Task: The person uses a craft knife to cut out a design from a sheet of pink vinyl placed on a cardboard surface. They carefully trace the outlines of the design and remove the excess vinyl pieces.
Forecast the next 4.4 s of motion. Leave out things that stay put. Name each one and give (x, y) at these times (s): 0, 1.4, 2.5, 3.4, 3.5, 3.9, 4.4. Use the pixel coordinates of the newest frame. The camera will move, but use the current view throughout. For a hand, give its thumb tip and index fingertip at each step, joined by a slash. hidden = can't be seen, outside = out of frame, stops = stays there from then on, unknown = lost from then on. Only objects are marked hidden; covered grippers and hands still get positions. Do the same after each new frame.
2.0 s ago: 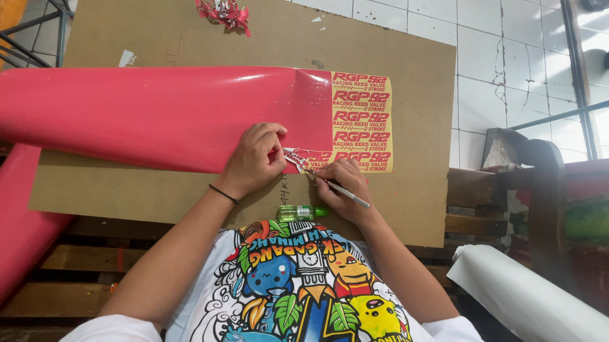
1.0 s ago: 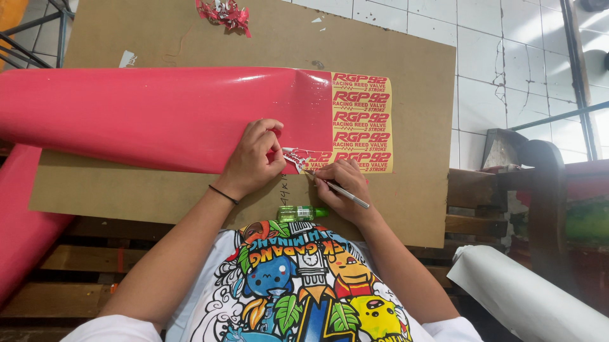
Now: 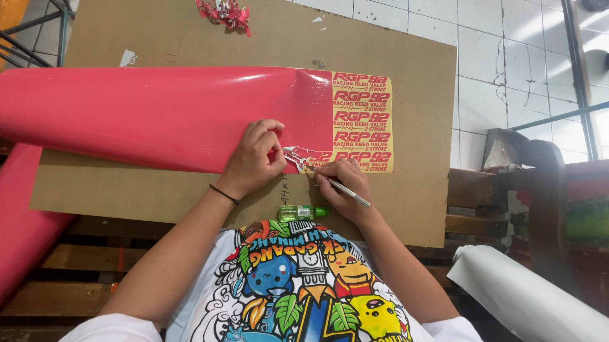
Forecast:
silver craft knife: (343, 188) (336, 203) (342, 187) (338, 187) (338, 188) (340, 187) (344, 185)
right hand: (318, 176)/(318, 173) (314, 184)/(306, 170) (316, 173)/(318, 168) (315, 173)/(318, 172) (314, 173)/(317, 171) (315, 172)/(318, 169) (322, 168)/(324, 166)

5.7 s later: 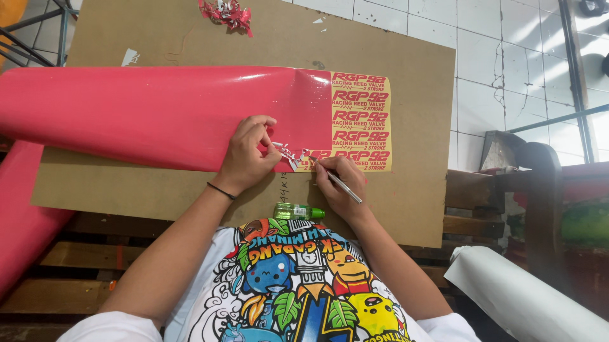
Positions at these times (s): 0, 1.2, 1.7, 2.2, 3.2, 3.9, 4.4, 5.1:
left hand: (270, 148)/(264, 149) (271, 148)/(265, 148) (271, 147)/(266, 149) (271, 148)/(265, 148) (268, 147)/(262, 148) (265, 143)/(259, 144) (265, 145)/(259, 145) (261, 141)/(254, 141)
right hand: (318, 167)/(320, 163) (312, 172)/(314, 169) (310, 172)/(311, 169) (312, 174)/(312, 169) (310, 172)/(310, 168) (312, 172)/(312, 168) (305, 175)/(305, 172) (306, 175)/(307, 171)

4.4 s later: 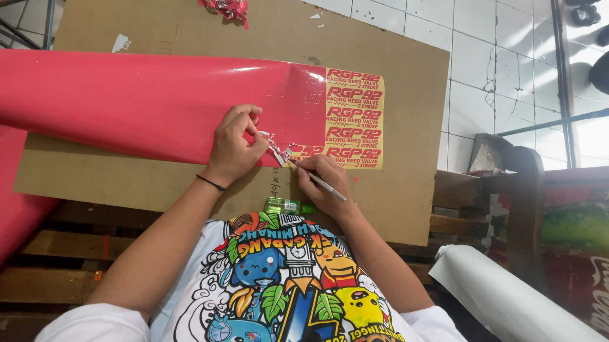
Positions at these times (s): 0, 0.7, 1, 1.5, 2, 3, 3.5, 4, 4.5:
silver craft knife: (322, 182) (322, 182) (334, 180) (331, 170) (337, 178) stops
pink vinyl sheet with RGP 92 decals: (186, 108) (186, 108) (186, 108) (186, 109) (197, 111) stops
right hand: (298, 170)/(298, 166) (298, 169)/(300, 166) (310, 163)/(308, 158) (310, 157)/(312, 150) (310, 165)/(314, 159) (312, 159)/(314, 153) (311, 164)/(313, 157) (307, 165)/(308, 159) (307, 167)/(309, 162)

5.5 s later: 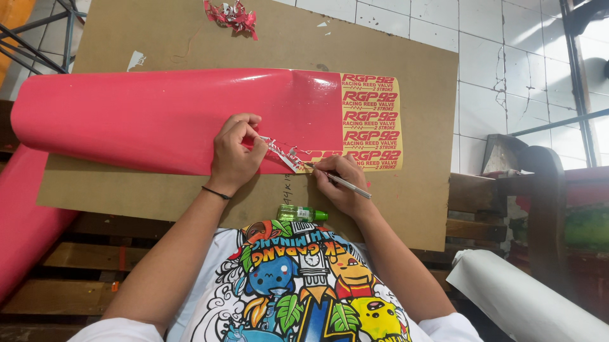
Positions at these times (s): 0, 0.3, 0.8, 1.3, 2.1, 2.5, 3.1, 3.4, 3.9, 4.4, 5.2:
left hand: (258, 140)/(256, 143) (259, 140)/(256, 143) (259, 140)/(256, 142) (258, 140)/(255, 143) (256, 140)/(253, 142) (258, 138)/(255, 140) (250, 139)/(246, 140) (250, 140)/(247, 142) (278, 138)/(294, 141) (274, 135)/(281, 152) (272, 139)/(279, 152)

